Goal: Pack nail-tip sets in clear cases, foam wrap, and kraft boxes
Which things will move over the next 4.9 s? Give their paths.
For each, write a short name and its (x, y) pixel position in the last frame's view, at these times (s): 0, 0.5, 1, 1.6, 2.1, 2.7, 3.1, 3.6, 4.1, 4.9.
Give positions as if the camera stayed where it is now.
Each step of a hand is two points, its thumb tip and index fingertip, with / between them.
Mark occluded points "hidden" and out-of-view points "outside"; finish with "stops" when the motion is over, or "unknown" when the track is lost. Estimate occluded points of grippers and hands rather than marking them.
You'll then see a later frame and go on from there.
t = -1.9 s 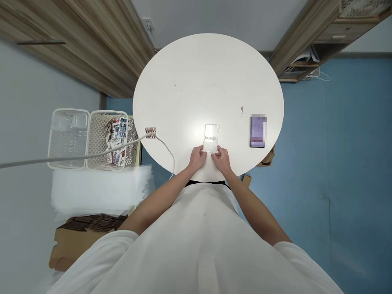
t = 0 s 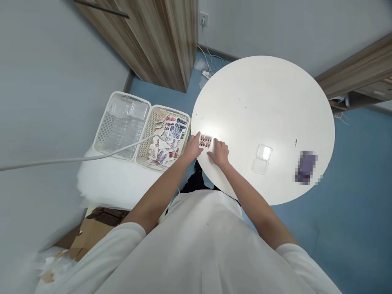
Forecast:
clear plastic hinged case: (262, 161) (262, 161) (262, 161) (262, 161) (260, 159) (259, 159) (256, 166) (253, 178) (252, 182) (263, 189)
card of reddish nail tips: (205, 141) (207, 142) (226, 152) (260, 169) (259, 165) (259, 164) (256, 172) (252, 184) (250, 190) (264, 192)
left hand: (202, 149)/(201, 132) (201, 148)/(204, 135) (220, 158)/(224, 143) (254, 174)/(257, 161) (252, 171)/(256, 158) (254, 167)/(248, 160) (253, 169)/(246, 167) (247, 179)/(245, 174) (244, 185)/(243, 179) (255, 185)/(254, 180)
right hand: (210, 152)/(214, 139) (209, 149)/(213, 138) (227, 159)/(233, 146) (259, 175)/(263, 163) (258, 172)/(261, 159) (259, 172)/(261, 161) (258, 178)/(260, 167) (258, 191)/(259, 176) (264, 184)/(260, 172) (277, 193)/(274, 182)

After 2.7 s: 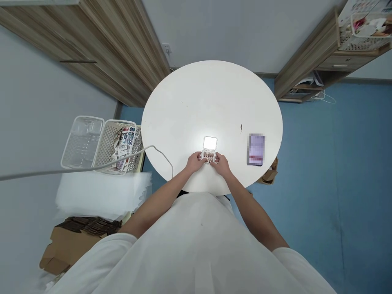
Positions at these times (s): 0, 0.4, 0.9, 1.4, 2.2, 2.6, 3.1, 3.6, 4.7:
clear plastic hinged case: (209, 151) (200, 157) (186, 167) (180, 170) (192, 175) (202, 174) (209, 172) (201, 169) (152, 143)
card of reddish nail tips: (208, 156) (200, 162) (184, 172) (178, 177) (191, 176) (202, 176) (209, 174) (201, 171) (152, 144)
left hand: (205, 159)/(201, 154) (198, 161)/(193, 160) (177, 169)/(184, 166) (171, 173)/(177, 170) (184, 172)/(188, 169) (193, 171)/(198, 168) (204, 178)/(206, 171) (197, 173)/(198, 167) (151, 146)/(152, 142)
right hand: (211, 163)/(215, 153) (204, 168)/(207, 158) (191, 178)/(197, 165) (187, 169)/(190, 160) (201, 176)/(203, 167) (209, 179)/(212, 170) (215, 178)/(217, 167) (206, 174)/(211, 164) (152, 149)/(158, 142)

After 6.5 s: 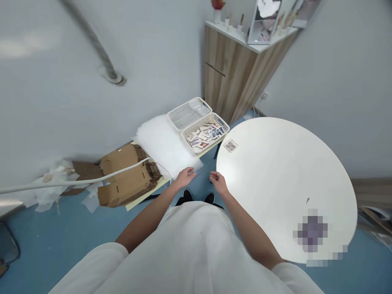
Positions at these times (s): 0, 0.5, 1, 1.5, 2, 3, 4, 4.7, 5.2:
white foam wrap sheet: (167, 145) (167, 145) (167, 145) (163, 143) (163, 144) (162, 147) (256, 182) (260, 193) (260, 189)
left hand: (196, 174)/(194, 170) (168, 173)/(168, 169) (170, 161)/(170, 159) (173, 153)/(173, 153) (169, 154)/(172, 157) (163, 158)/(163, 157) (233, 178)/(234, 172) (239, 182)/(242, 176) (240, 194)/(245, 191)
right hand: (210, 178)/(210, 173) (182, 174)/(183, 171) (178, 163)/(178, 155) (175, 161)/(173, 152) (173, 157)/(170, 152) (175, 146)/(169, 141) (265, 204)/(271, 198) (269, 212)/(276, 204) (257, 212)/(260, 204)

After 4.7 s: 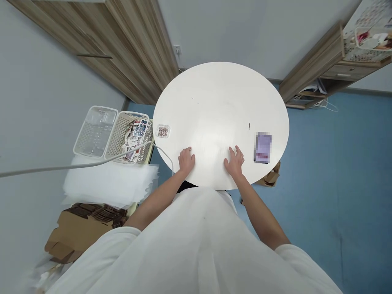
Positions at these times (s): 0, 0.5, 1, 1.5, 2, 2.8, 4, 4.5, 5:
clear plastic hinged case: (163, 131) (163, 131) (163, 131) (163, 131) (166, 132) (209, 158) (210, 167) (207, 168) (206, 169)
card of reddish nail tips: (163, 131) (163, 131) (163, 131) (163, 131) (165, 132) (209, 158) (210, 168) (207, 169) (206, 169)
left hand: (192, 156)/(192, 149) (198, 165)/(201, 158) (199, 165)/(201, 158) (163, 142)/(160, 136) (164, 142)/(163, 133) (201, 165)/(204, 156) (203, 176)/(206, 166) (204, 177)/(210, 166) (201, 172)/(208, 169)
right hand: (227, 159)/(229, 149) (220, 166)/(220, 158) (220, 166)/(221, 158) (190, 151)/(190, 144) (166, 145)/(171, 134) (217, 167)/(213, 162) (214, 179)/(214, 171) (213, 176)/(209, 168) (209, 178)/(209, 166)

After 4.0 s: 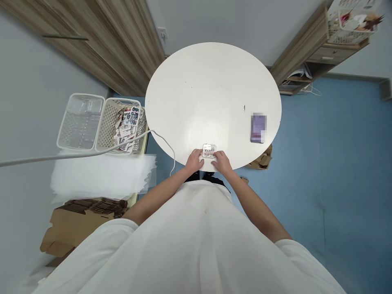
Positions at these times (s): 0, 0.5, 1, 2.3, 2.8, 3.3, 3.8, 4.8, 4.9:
clear plastic hinged case: (209, 151) (206, 152) (205, 153) (209, 143) (208, 143) (204, 152) (201, 144) (206, 143) (205, 143)
card of reddish nail tips: (209, 152) (206, 153) (205, 153) hidden hidden hidden hidden (206, 143) (205, 143)
left hand: (202, 160)/(205, 150) (203, 162)/(208, 150) (200, 156)/(207, 152) (205, 153)/(211, 137) (205, 151)/(208, 139) (203, 159)/(205, 153) (193, 144)/(194, 143) (190, 140)/(186, 132) (195, 144)/(195, 134)
right hand: (214, 162)/(212, 155) (212, 159)/(208, 153) (208, 161)/(207, 150) (213, 138)/(211, 139) (211, 144)/(211, 135) (209, 158)/(206, 153) (209, 146)/(210, 142) (221, 143)/(226, 137) (222, 146)/(228, 141)

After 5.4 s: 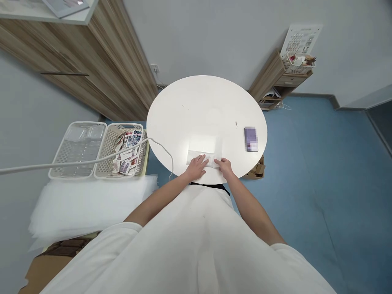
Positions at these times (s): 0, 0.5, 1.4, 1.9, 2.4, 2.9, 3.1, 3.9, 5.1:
clear plastic hinged case: (206, 160) (203, 159) (201, 162) (204, 163) (203, 164) (203, 163) (203, 163) (205, 169) (207, 158)
white foam wrap sheet: (205, 151) (202, 151) (199, 153) (203, 153) (203, 152) (203, 152) (203, 152) (205, 164) (207, 157)
left hand: (205, 171)/(209, 161) (205, 168)/(207, 156) (195, 165)/(184, 160) (199, 163)/(197, 164) (203, 167)/(205, 167) (205, 168)/(204, 160) (204, 168)/(204, 160) (199, 173)/(205, 169) (200, 160)/(200, 156)
right hand: (215, 160)/(217, 161) (208, 159)/(208, 157) (204, 167)/(205, 156) (202, 167)/(204, 156) (206, 159)/(205, 157) (207, 165)/(207, 155) (206, 173)/(202, 158) (209, 177)/(205, 169) (211, 160)/(211, 159)

